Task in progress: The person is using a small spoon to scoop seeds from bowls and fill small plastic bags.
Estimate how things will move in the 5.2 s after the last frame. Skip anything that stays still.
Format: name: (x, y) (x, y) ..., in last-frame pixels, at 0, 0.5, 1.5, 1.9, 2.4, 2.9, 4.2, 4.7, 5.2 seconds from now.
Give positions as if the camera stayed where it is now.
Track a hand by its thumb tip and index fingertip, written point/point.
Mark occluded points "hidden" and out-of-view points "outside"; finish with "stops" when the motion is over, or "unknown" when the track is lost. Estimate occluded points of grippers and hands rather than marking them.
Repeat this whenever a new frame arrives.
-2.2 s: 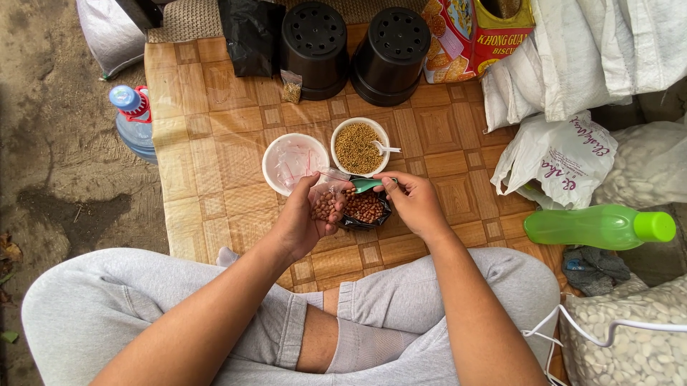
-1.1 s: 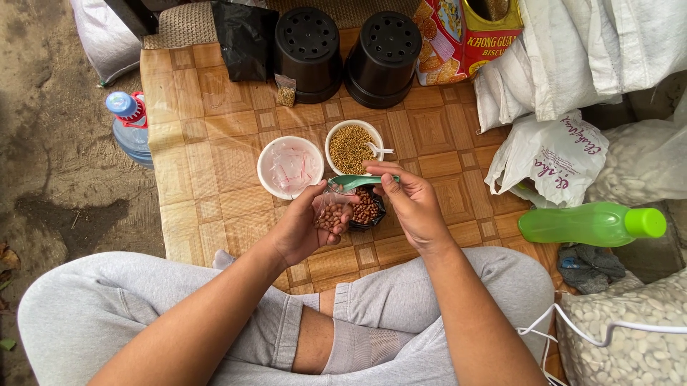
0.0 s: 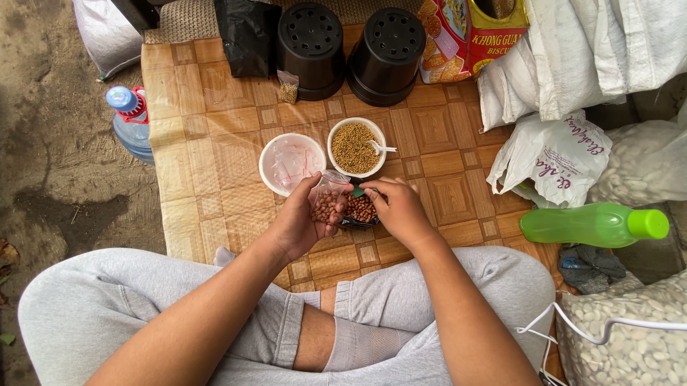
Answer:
green plastic spoon: (359, 192) (366, 184) (368, 184) (366, 184) (383, 170) (358, 194) (368, 184) (370, 177) (361, 186)
small clear plastic bag of peanuts: (328, 199) (327, 200) (338, 212) (337, 209) (338, 203) (331, 197) (341, 210) (339, 209) (333, 200)
left hand: (316, 170)/(348, 187) (313, 170)/(349, 185) (332, 178)/(352, 205) (330, 175)/(349, 206) (328, 172)/(350, 196) (320, 168)/(350, 184) (334, 177)/(358, 203) (330, 176)/(354, 199) (323, 174)/(346, 190)
right hand: (368, 190)/(360, 188) (385, 179)/(373, 176) (392, 173)/(375, 171) (387, 180)/(372, 167) (408, 165)/(390, 162) (368, 189)/(359, 192) (391, 172)/(376, 169) (401, 168)/(384, 162) (371, 182)/(361, 182)

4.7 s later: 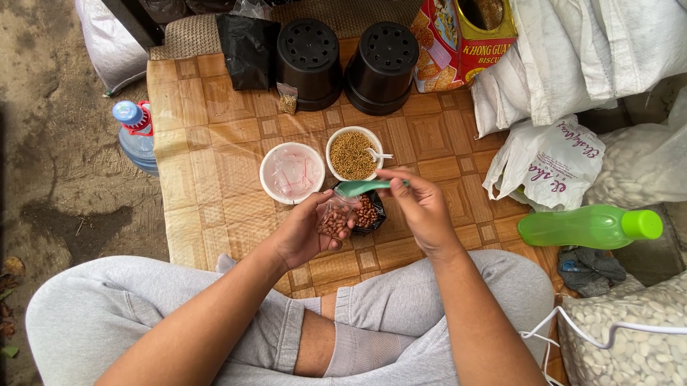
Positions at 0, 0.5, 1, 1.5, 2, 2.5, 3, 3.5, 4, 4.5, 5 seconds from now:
green plastic spoon: (365, 186) (357, 195) (363, 193) (371, 180) (358, 192) (355, 195) (358, 202) (362, 208) (364, 196) (362, 194) (373, 184)
small clear plastic bag of peanuts: (336, 217) (329, 208) (327, 206) (329, 209) (330, 217) (330, 218) (328, 214) (327, 211) (325, 209) (324, 206) (332, 214)
left hand: (326, 185)/(350, 207) (319, 183)/(342, 199) (312, 177)/(339, 199) (316, 180)/(344, 201) (325, 184)/(341, 213) (325, 185)/(342, 213) (315, 185)/(347, 206) (314, 183)/(347, 203) (312, 179)/(346, 198) (310, 179)/(346, 194) (324, 188)/(350, 212)
right hand: (395, 176)/(379, 170) (367, 191)/(357, 190) (379, 184)/(366, 184) (399, 168)/(381, 170) (386, 180)/(368, 176) (383, 183)/(366, 177) (371, 201)/(360, 198) (374, 200)/(363, 202) (382, 189)/(368, 189) (381, 180)/(367, 183) (403, 167)/(385, 172)

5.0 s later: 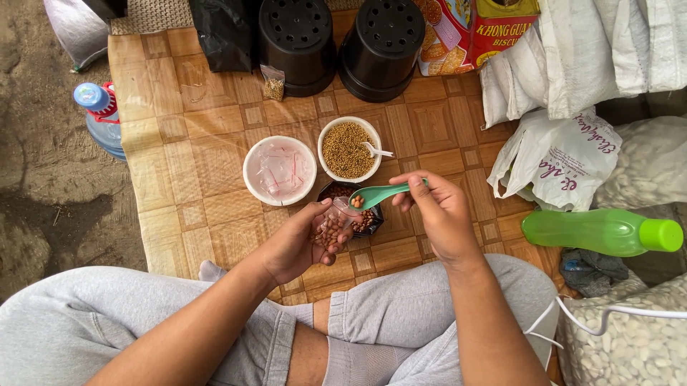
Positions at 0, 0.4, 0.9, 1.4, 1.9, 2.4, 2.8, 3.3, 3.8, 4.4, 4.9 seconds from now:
green plastic spoon: (379, 193) (363, 198) (358, 199) (364, 200) (362, 200) (371, 190) (380, 189) (359, 198) (378, 176) (349, 205) (364, 194)
small clear plastic bag of peanuts: (334, 224) (331, 225) (330, 223) (320, 211) (321, 212) (323, 212) (331, 219) (327, 219) (328, 215) (321, 213) (322, 212)
left hand: (325, 196)/(353, 221) (324, 191)/(343, 220) (321, 188)/(340, 220) (305, 181)/(341, 198) (307, 184)/(342, 197) (309, 184)/(345, 197) (322, 191)/(345, 213) (320, 187)/(339, 214) (316, 184)/(339, 210) (310, 184)/(341, 202) (309, 184)/(342, 201)
right hand: (413, 176)/(392, 179) (391, 186)/(372, 183) (382, 189)/(364, 179) (377, 190)/(367, 190) (373, 192)/(362, 193) (397, 176)/(380, 177) (415, 176)/(393, 177) (385, 190)/(368, 176) (413, 178)/(397, 163) (360, 201)/(349, 199) (385, 187)/(371, 182)

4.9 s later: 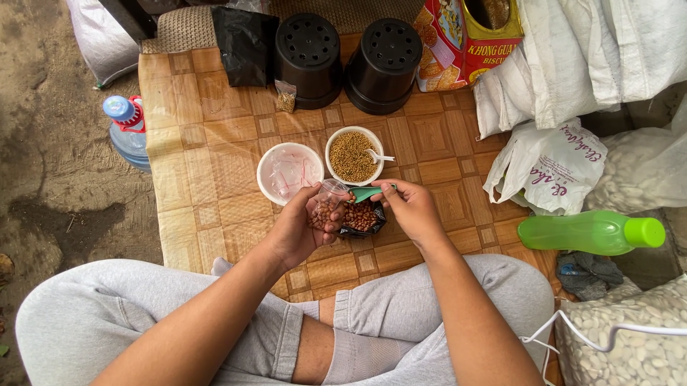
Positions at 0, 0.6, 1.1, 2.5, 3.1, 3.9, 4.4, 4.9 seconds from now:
green plastic spoon: (366, 192) (372, 185) (359, 189) (352, 206) (363, 195) (368, 190) (375, 177) (362, 200)
left hand: (316, 180)/(346, 197) (326, 185)/(350, 207) (323, 180)/(340, 207) (311, 176)/(338, 193) (312, 176)/(338, 194) (329, 185)/(341, 211) (326, 182)/(343, 206) (315, 176)/(341, 202)
right hand: (386, 185)/(373, 181) (400, 173)/(383, 173) (384, 178)/(367, 168) (365, 209)/(354, 206) (380, 194)/(370, 187) (392, 184)/(379, 179) (403, 178)/(389, 168) (373, 200)/(363, 200)

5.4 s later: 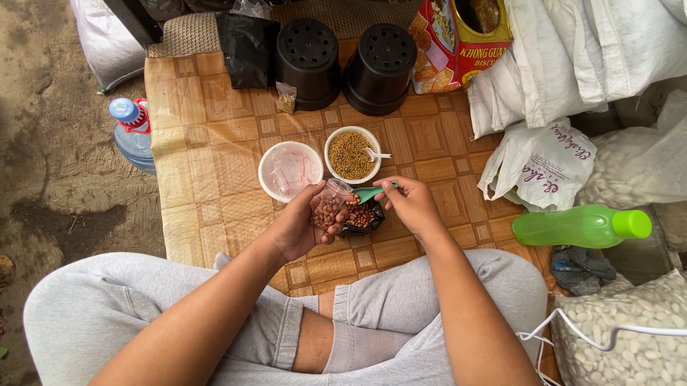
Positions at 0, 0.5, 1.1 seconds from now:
green plastic spoon: (369, 193) (379, 181) (364, 189)
left hand: (320, 175)/(342, 202) (333, 185)/(345, 211) (332, 182)/(346, 210)
right hand: (386, 184)/(375, 182) (400, 170)/(386, 170) (384, 179)/(370, 168)

